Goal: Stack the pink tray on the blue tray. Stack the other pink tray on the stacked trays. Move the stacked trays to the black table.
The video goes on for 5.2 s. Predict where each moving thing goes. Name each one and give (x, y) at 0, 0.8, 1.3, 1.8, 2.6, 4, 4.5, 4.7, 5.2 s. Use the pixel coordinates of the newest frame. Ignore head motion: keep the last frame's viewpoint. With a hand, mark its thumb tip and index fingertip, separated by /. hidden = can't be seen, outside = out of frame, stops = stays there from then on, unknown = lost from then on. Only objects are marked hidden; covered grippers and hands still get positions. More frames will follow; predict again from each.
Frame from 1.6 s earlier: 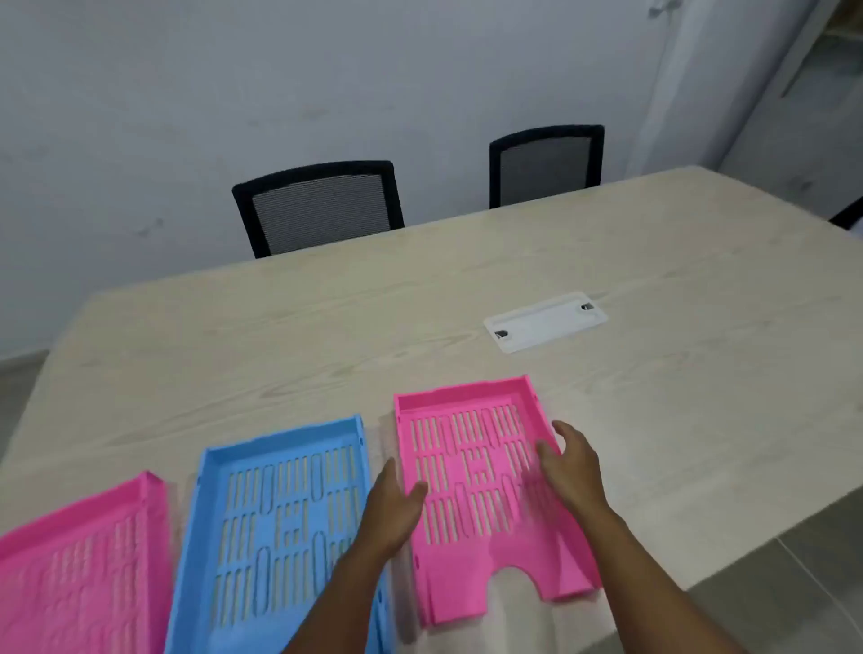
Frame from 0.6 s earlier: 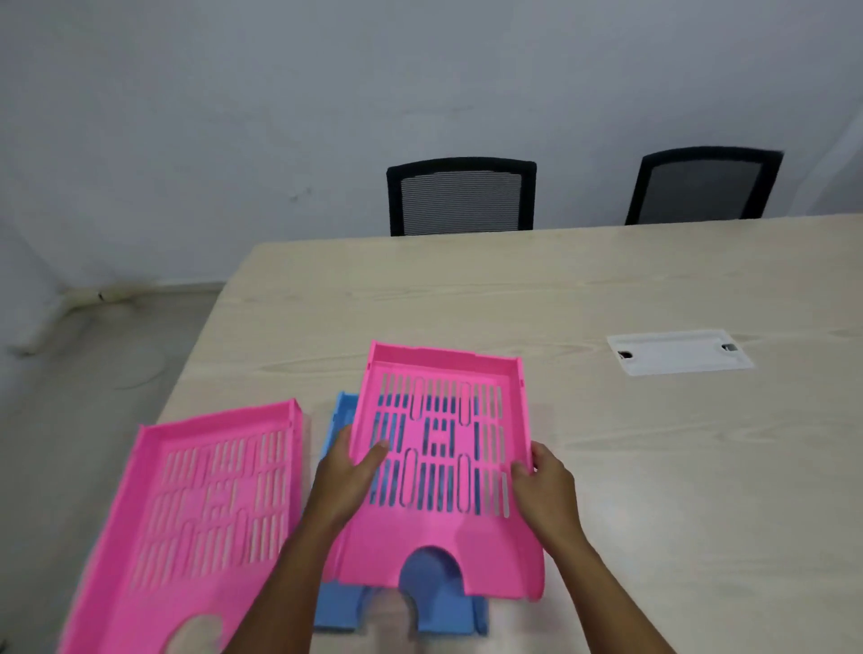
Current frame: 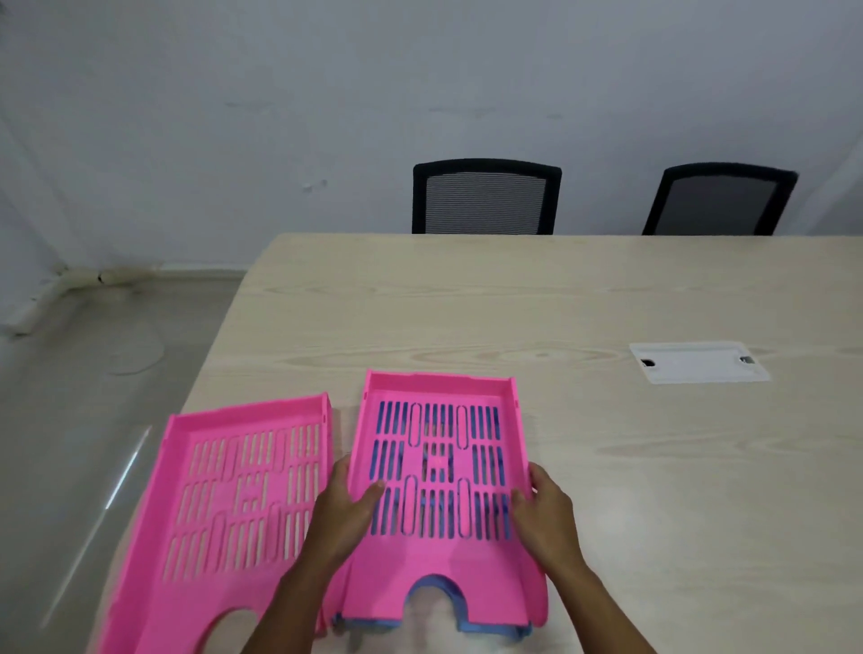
pink plastic paper tray: (438, 483) (437, 486) (424, 495) (424, 495) (424, 495) (437, 484) (265, 525) (73, 614) outside
blue plastic paper tray: (434, 496) (434, 496) (434, 496) (434, 496) (434, 496) (437, 494) (278, 531) (103, 610) outside
pink plastic paper tray: (243, 512) (243, 512) (243, 512) (239, 516) (323, 441) (436, 470) (250, 517) (29, 618) outside
left hand: (380, 480)/(351, 448) (348, 483)/(345, 459) (242, 487)/(236, 461) (155, 545)/(141, 528) (242, 463)/(233, 439) (362, 458)/(371, 454) (151, 565)/(180, 552) outside unknown
right hand: (520, 493)/(508, 479) (525, 496)/(508, 475) (386, 449)/(397, 416) (286, 507)/(330, 464) (428, 438)/(434, 397) (519, 455)/(494, 464) (332, 453)/(314, 475) (137, 508)/(115, 549) outside

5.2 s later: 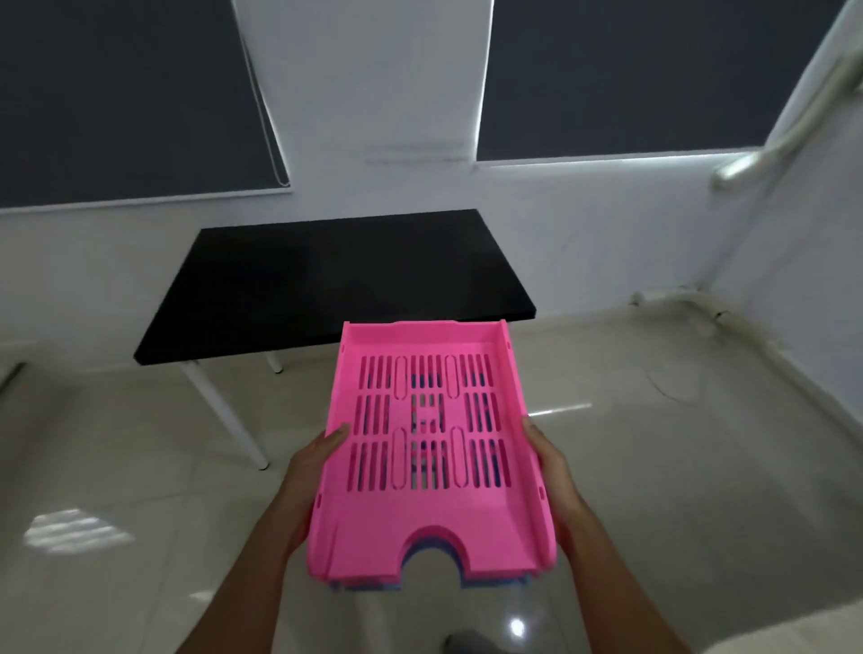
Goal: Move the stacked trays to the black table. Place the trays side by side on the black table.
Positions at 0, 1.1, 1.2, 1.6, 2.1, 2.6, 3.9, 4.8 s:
pink plastic paper tray: (429, 448) (349, 256) (350, 255) (352, 252) (348, 255) (348, 255) (348, 255) (251, 300)
blue plastic paper tray: (429, 457) (351, 265) (353, 264) (354, 261) (349, 265) stops
pink plastic paper tray: (429, 436) (344, 239) (345, 239) (347, 236) (397, 201) (457, 242) (448, 259) (448, 259)
left hand: (351, 436)/(366, 439) (302, 228)/(309, 240) (305, 225)/(311, 238) (304, 228)/(303, 223) (363, 186)/(360, 186) (429, 228)/(425, 229) (310, 229)/(296, 226) (191, 256)/(193, 263)
right hand: (516, 420)/(480, 436) (384, 218)/(372, 237) (384, 218)/(373, 236) (384, 216)/(384, 216) (436, 185)/(427, 179) (493, 223)/(482, 219) (390, 228)/(387, 222) (273, 242)/(265, 235)

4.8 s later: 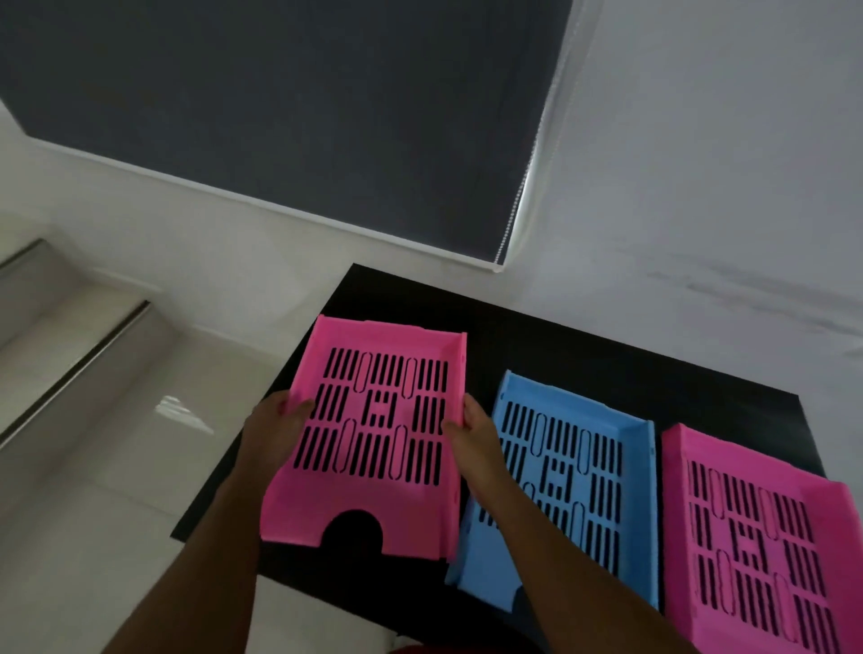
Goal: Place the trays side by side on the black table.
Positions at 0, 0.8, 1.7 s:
left hand: (309, 400)/(310, 403) (456, 442)/(427, 409) (493, 481)/(479, 439)
right hand: (446, 426)/(438, 398) (613, 455)/(610, 448) (657, 545)/(671, 513)

